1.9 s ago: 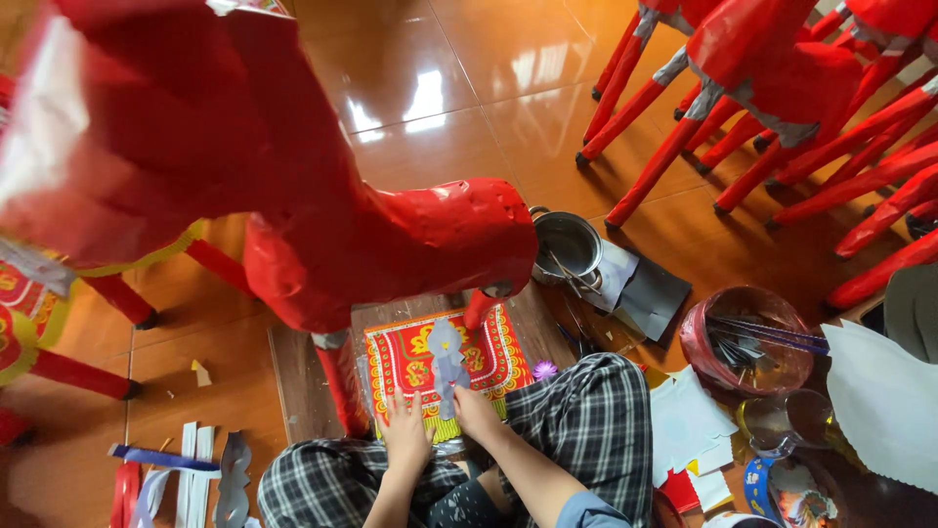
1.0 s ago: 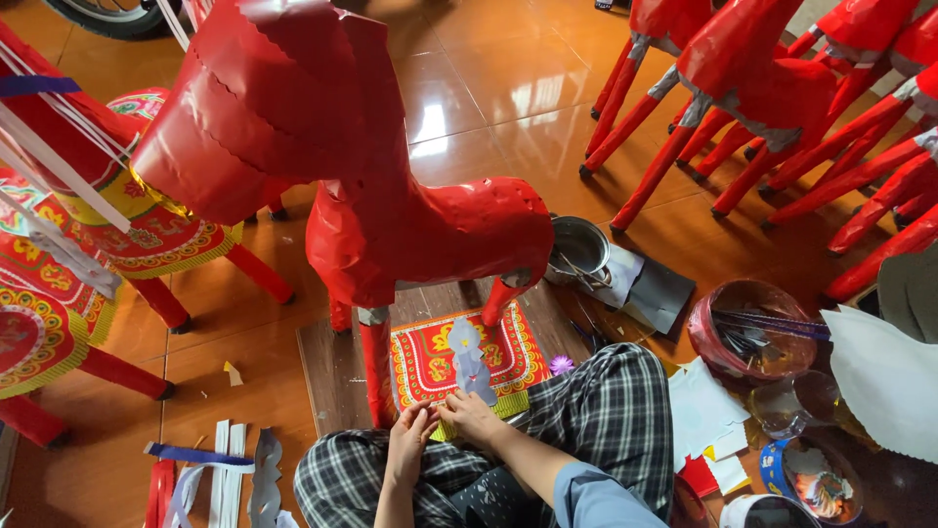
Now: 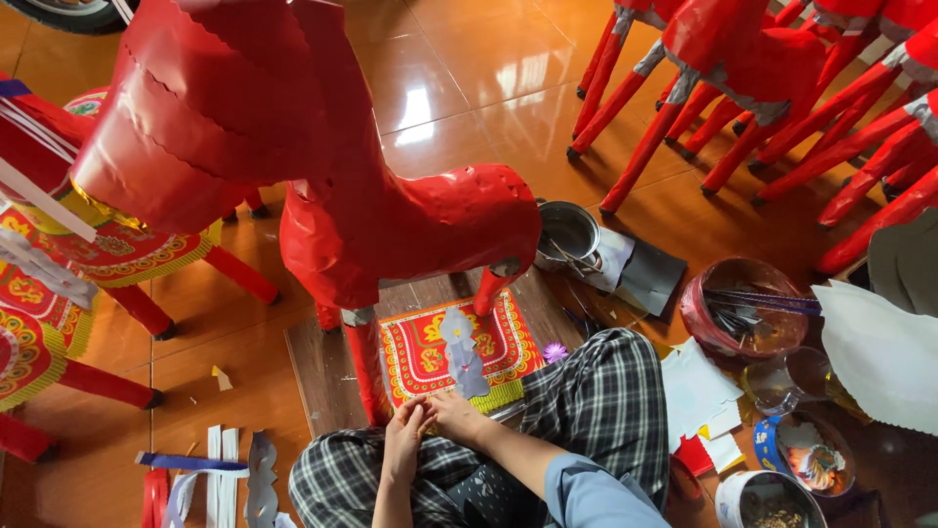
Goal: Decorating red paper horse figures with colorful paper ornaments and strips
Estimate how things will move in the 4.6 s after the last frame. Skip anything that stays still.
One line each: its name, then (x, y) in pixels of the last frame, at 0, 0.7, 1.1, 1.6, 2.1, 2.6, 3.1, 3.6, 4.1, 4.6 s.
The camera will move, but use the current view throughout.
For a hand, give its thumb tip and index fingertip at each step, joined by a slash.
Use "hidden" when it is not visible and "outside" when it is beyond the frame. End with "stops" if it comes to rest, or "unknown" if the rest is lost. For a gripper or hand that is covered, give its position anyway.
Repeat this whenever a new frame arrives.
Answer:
red and yellow paper saddle with grey cutout: (459, 353) (461, 354) (461, 353) (461, 354) (459, 353) (462, 343) (476, 439) (445, 383) (473, 313) (477, 302)
left hand: (419, 405)/(425, 396) (418, 403)/(425, 395) (418, 401)/(424, 395) (419, 402)/(426, 395) (411, 392)/(427, 383) (403, 379)/(426, 375) (401, 404)/(405, 399) (373, 344)/(390, 359) (375, 302)/(370, 308) (369, 301)/(358, 310)
right hand: (428, 422)/(423, 415) (432, 410)/(426, 406) (429, 426)/(429, 409) (443, 402)/(452, 398) (455, 369)/(460, 368) (471, 374)/(460, 372) (456, 522)/(443, 512) (506, 344)/(496, 334) (553, 254)/(557, 253) (549, 228)/(554, 235)

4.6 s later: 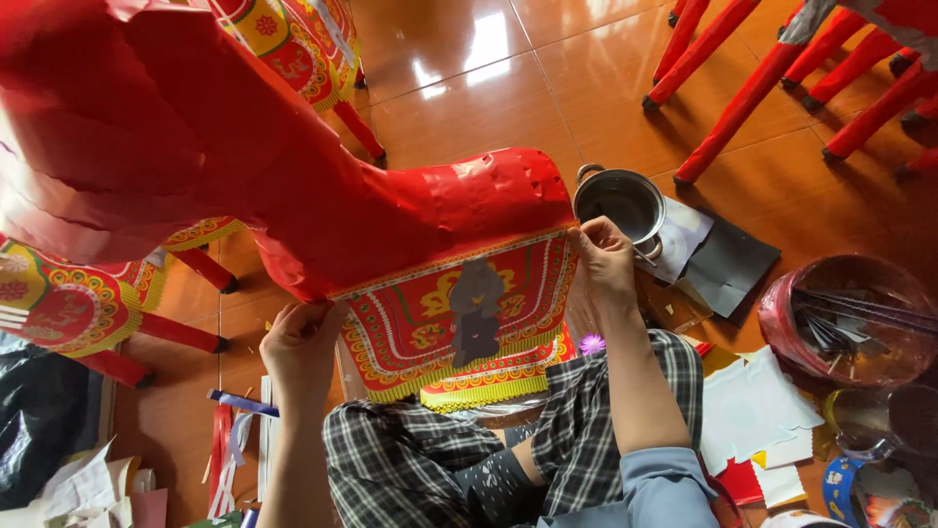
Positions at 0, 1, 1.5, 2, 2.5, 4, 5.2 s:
red and yellow paper saddle with grey cutout: (466, 311) (476, 288) (480, 281) (489, 285) (484, 294) (453, 307) (452, 305)
left hand: (346, 306)/(335, 315) (465, 225)/(475, 215) (504, 195)/(464, 167) (504, 195)/(461, 169) (497, 197)/(457, 174) (351, 303)/(235, 256) (349, 311)/(237, 256)
right hand: (565, 225)/(571, 233) (561, 221)/(571, 233) (554, 219)/(564, 230) (555, 217)/(562, 227) (572, 218)/(579, 213) (513, 277)/(507, 254) (532, 246)/(532, 231)

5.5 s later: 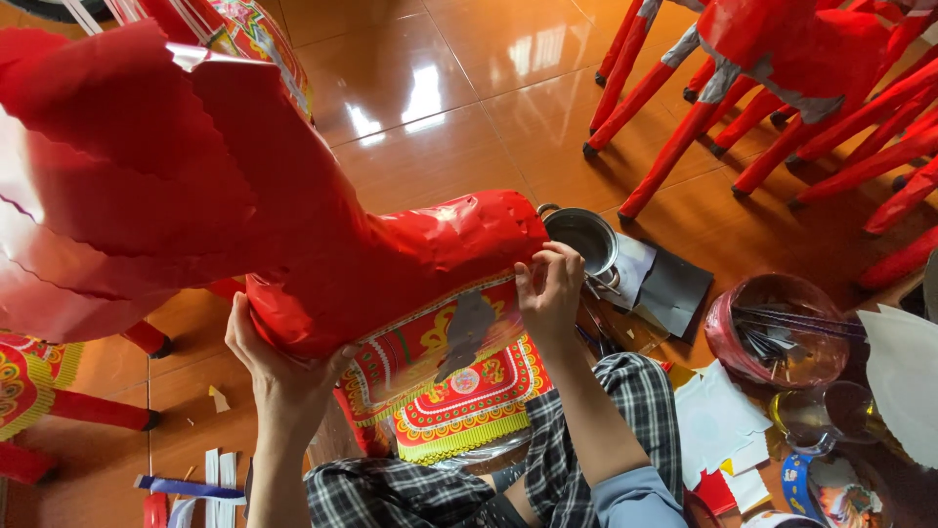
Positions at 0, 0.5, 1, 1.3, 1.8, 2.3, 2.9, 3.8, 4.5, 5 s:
blue paper strip with white edging: (191, 488) (191, 488) (191, 488) (191, 488) (178, 487) (167, 488) outside (289, 526) stops
white slit paper strip: hidden hidden hidden hidden hidden hidden hidden hidden (242, 515) (267, 481)
left hand: (358, 351)/(241, 298) (317, 363)/(191, 312) outside outside (233, 500)/(231, 509) (230, 519)/(231, 507) outside (220, 479)/(216, 469) (231, 462)/(218, 452) (147, 490)/(146, 486)
right hand: (520, 265)/(533, 263) (578, 291)/(577, 270) (554, 336)/(556, 325) (541, 337)/(542, 331) (570, 315)/(573, 316) (549, 318)/(553, 321) (526, 336)/(525, 339) (542, 341)/(541, 340) (546, 345)/(548, 343) (523, 382)/(518, 384)

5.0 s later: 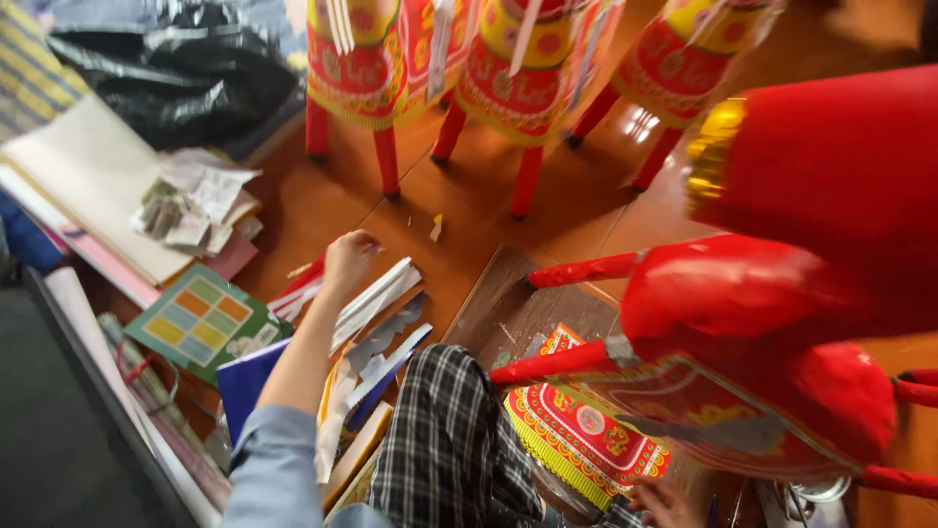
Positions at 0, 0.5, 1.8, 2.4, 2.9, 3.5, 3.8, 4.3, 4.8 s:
white slit paper strip: (436, 328) (639, 389) (817, 365) (810, 351) (823, 324) stops
left hand: (379, 247)/(380, 244) (668, 442)/(675, 438) outside outside outside outside (569, 525)/outside outside outside
right hand: (638, 485)/(629, 479) (679, 467)/(715, 439) outside outside outside outside outside outside outside

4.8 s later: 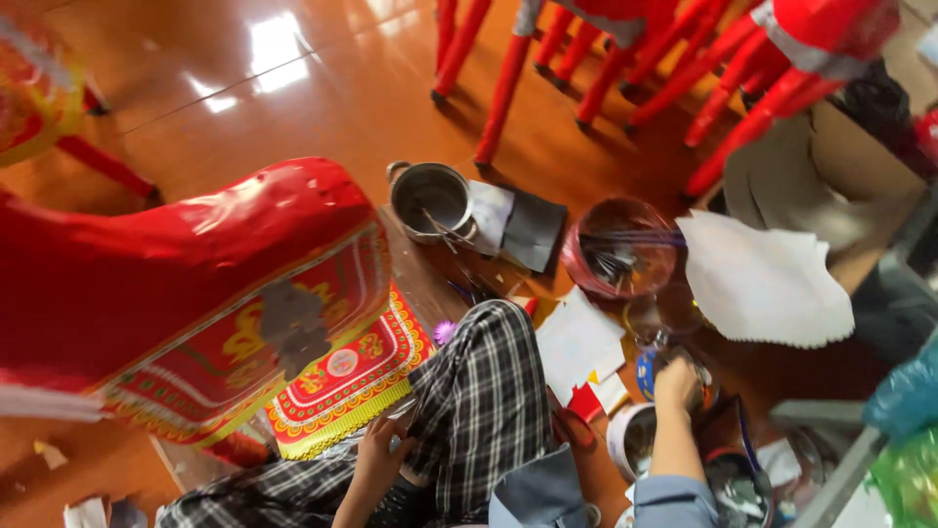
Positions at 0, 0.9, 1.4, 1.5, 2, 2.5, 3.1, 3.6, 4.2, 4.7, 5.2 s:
colorful dragon head paper cutout: (664, 356) (584, 317) (371, 412) (382, 413) (423, 208) (410, 248) (389, 313) (290, 369) outside outside outside
left hand: (413, 441)/(404, 439) (385, 429)/(383, 436) (368, 429)/(365, 431) (379, 427)/(376, 427) (376, 409)/(381, 405) (387, 406)/(391, 401) (346, 410)/(323, 379) (212, 429)/(210, 432) outside unknown
right hand: (670, 359)/(671, 355) (597, 338)/(591, 329) (369, 428)/(368, 420) (379, 419)/(369, 377) (422, 204)/(419, 192) (404, 211)/(399, 217) (387, 317)/(375, 311) (279, 368)/(252, 347) outside outside outside

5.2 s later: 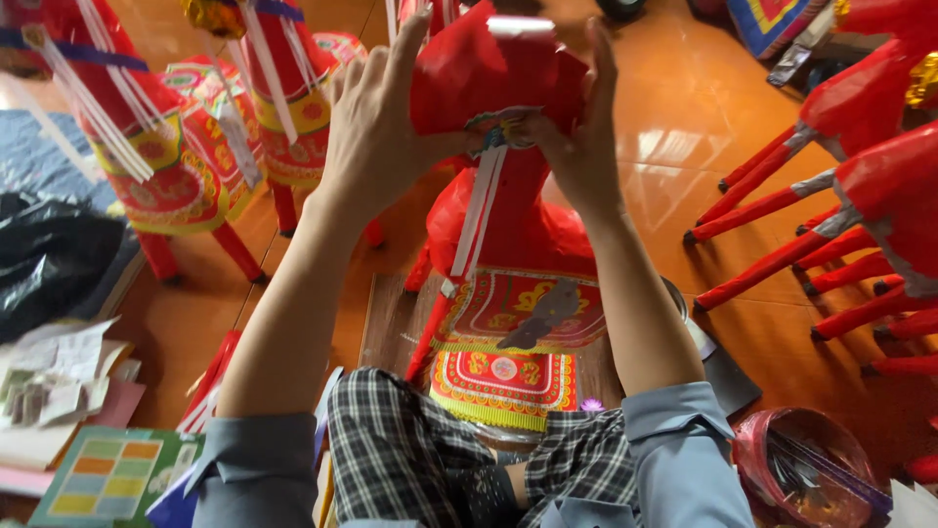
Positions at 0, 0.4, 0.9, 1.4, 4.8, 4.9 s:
yellow paper strip: hidden hidden (256, 463) (268, 442) (504, 428) (507, 410)
left hand: (479, 139)/(423, 18) (264, 290)/(241, 270) (232, 430)/(234, 436) (263, 443)/(255, 456) unknown
right hand: (527, 111)/(595, 31) (616, 319)/(575, 302) (521, 387)/(516, 385) (522, 399)/(521, 394) (501, 406)/(502, 401) (497, 403)/(499, 400)

